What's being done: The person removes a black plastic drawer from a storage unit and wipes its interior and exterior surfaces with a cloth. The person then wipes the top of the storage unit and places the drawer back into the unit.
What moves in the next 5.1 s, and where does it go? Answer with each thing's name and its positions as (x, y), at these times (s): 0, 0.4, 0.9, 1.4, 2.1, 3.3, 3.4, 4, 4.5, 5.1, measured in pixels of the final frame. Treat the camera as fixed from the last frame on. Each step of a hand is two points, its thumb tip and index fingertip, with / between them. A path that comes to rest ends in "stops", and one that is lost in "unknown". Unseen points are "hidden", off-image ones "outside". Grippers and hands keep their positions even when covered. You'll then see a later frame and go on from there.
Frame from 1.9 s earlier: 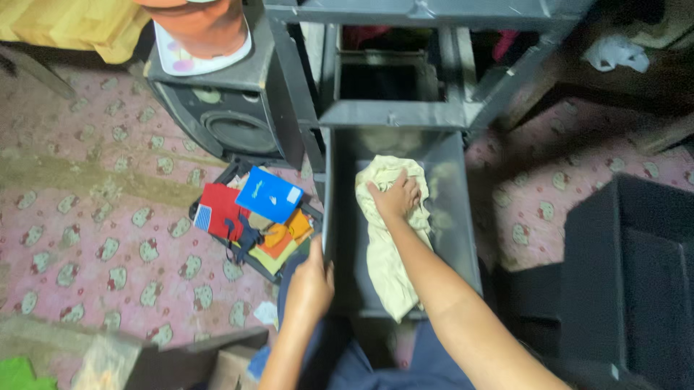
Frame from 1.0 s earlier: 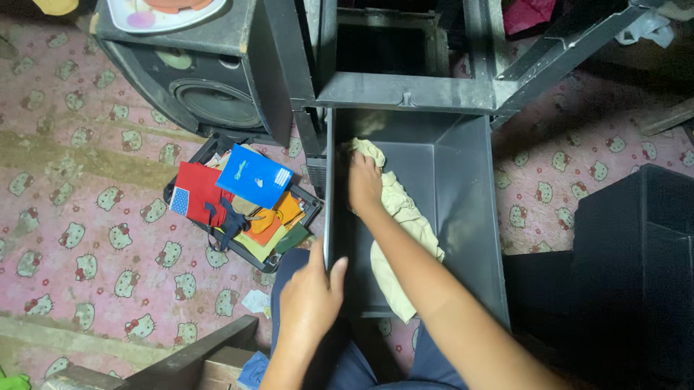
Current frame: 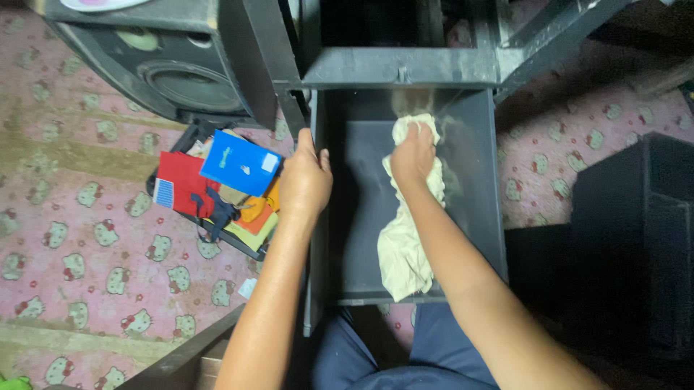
pale yellow cloth: (410, 211) (396, 265) (391, 204) (394, 255) (402, 257) (396, 206) (400, 205) (400, 207) (379, 203) (376, 205)
right hand: (405, 143)/(409, 128) (355, 276)/(357, 242) (344, 140)/(346, 133) (347, 291)/(346, 290) (368, 283)/(365, 282) (380, 157)/(414, 137) (376, 150)/(421, 135) (383, 150)/(390, 132) (338, 128)/(335, 122) (329, 141)/(332, 118)

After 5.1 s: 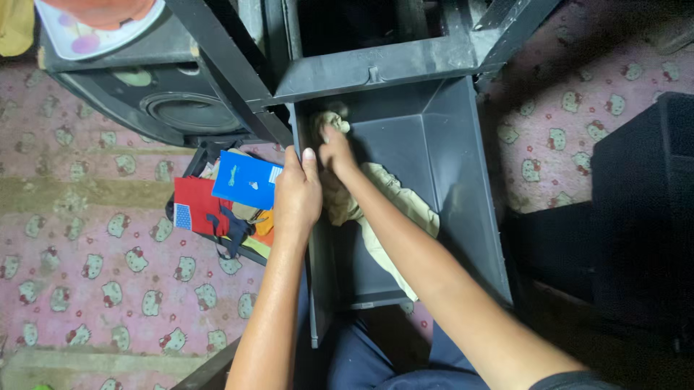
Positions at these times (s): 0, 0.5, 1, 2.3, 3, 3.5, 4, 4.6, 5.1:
black plastic drawer: (396, 200) (399, 193) (397, 194) (400, 191) (401, 191) (401, 191) (402, 187) (399, 203) (392, 200)
pale yellow cloth: (377, 200) (379, 200) (358, 210) (373, 244) (431, 263) (423, 263) (410, 262) (382, 281) (382, 285)
left hand: (309, 147)/(304, 151) (306, 146)/(307, 148) (288, 146)/(308, 162) (297, 144)/(307, 171) (297, 148)/(307, 168) (295, 148)/(306, 167) (298, 141)/(304, 165) (306, 293)/(305, 276) (299, 290)/(315, 278)
right hand: (320, 143)/(321, 120) (326, 141)/(326, 124) (314, 155)/(313, 145) (337, 171)/(337, 170) (394, 291)/(379, 283) (353, 266)/(354, 258) (352, 253)/(355, 249) (321, 245)/(322, 222) (313, 259)/(312, 229)

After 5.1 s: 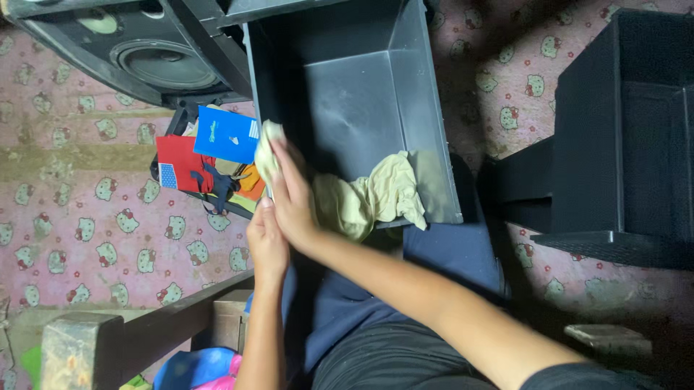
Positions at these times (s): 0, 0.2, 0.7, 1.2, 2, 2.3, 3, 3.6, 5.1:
pale yellow cloth: (345, 197) (362, 190) (349, 171) (351, 168) (383, 163) (349, 142) (361, 128) (357, 169) (376, 149)
left hand: (267, 201)/(284, 195) (272, 203)/(283, 206) (280, 205)/(285, 194) (274, 205)/(279, 194) (280, 204)/(270, 186) (378, 162)/(363, 126) (386, 71)/(381, 42) (386, 120)/(380, 115) (413, 143)/(402, 118)
right hand: (278, 173)/(276, 144) (298, 142)/(300, 110) (281, 87)/(279, 62) (311, 81)/(311, 75) (374, 81)/(381, 67) (381, 73)/(377, 24) (434, 149)/(435, 115) (428, 157)/(429, 125) (428, 163)/(422, 124)

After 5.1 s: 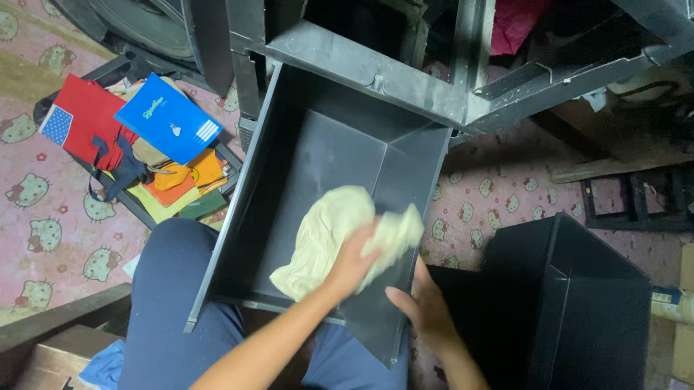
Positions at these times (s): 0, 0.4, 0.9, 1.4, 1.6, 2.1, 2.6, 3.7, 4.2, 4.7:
black plastic drawer: (323, 206) (321, 200) (340, 190) (339, 197) (341, 198) (331, 201) (327, 204) (309, 194) (312, 198) (315, 198)
pale yellow cloth: (342, 238) (355, 216) (350, 279) (321, 222) (318, 174) (305, 237) (303, 241) (264, 222) (264, 216) (266, 213)
left hand: (379, 251)/(380, 222) (408, 173)/(401, 156) (396, 295)/(387, 264) (358, 211)/(358, 187) (358, 140)/(357, 128) (343, 295)/(349, 288) (357, 287)/(355, 260) (298, 276)/(294, 279) (261, 273)/(247, 271) (266, 270)/(261, 268)
right hand: (391, 291)/(399, 245) (402, 275)/(395, 246) (414, 281)/(399, 240) (409, 279)/(401, 242) (408, 278)/(401, 240) (408, 278)/(404, 238) (412, 280)/(408, 238) (370, 298)/(386, 251) (375, 297)/(393, 248) (379, 294)/(398, 245)

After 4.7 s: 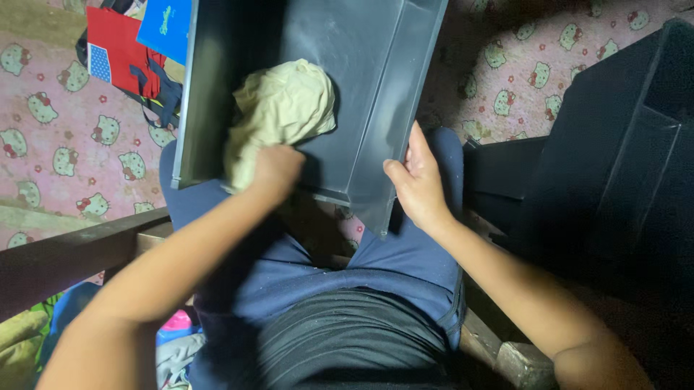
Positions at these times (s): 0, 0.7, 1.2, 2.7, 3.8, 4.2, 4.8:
black plastic drawer: (309, 81) (313, 81) (321, 82) (321, 79) (334, 67) (328, 62) (331, 74)
pale yellow cloth: (278, 117) (284, 121) (296, 130) (297, 137) (325, 41) (309, 44) (316, 148)
left hand: (293, 172)/(287, 171) (302, 174)/(301, 175) (357, 184)/(356, 178) (354, 200)/(355, 183) outside (235, 58)/(199, 4) (241, 56)/(216, 14)
right hand: (385, 164)/(399, 107) (392, 162)/(401, 108) (394, 163)/(400, 112) (395, 166)/(400, 115) (401, 161)/(403, 118) (338, 117)/(348, 41) (303, 185)/(302, 180)

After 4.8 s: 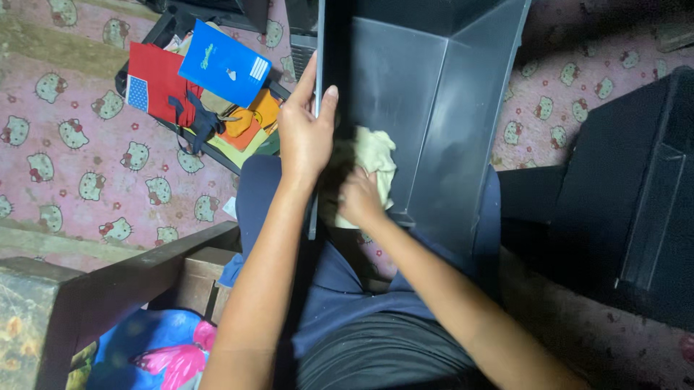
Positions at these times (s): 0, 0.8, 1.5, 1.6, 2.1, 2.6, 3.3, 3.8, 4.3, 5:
black plastic drawer: (412, 108) (421, 113) (416, 100) (419, 105) (431, 156) (435, 168) (445, 172) (438, 175) (452, 180) (473, 177)
pale yellow cloth: (364, 171) (408, 191) (397, 115) (392, 147) (425, 149) (381, 85) (379, 80) outside (516, 34) (609, 114)
left hand: (334, 92)/(314, 55) (343, 95)/(324, 64) (339, 122)/(327, 83) (340, 136)/(330, 90) (345, 177)/(331, 118) (339, 191)/(332, 134) (354, 220)/(342, 146) (358, 224)/(340, 151) (367, 241)/(361, 163) (377, 240)/(381, 158)
right hand: (348, 206)/(347, 201) (395, 198)/(394, 190) (381, 102)/(387, 76) (372, 141)/(373, 117) (476, 125)/(474, 110) (418, 29)/(409, 18) (368, 33)/(356, 32) outside outside outside

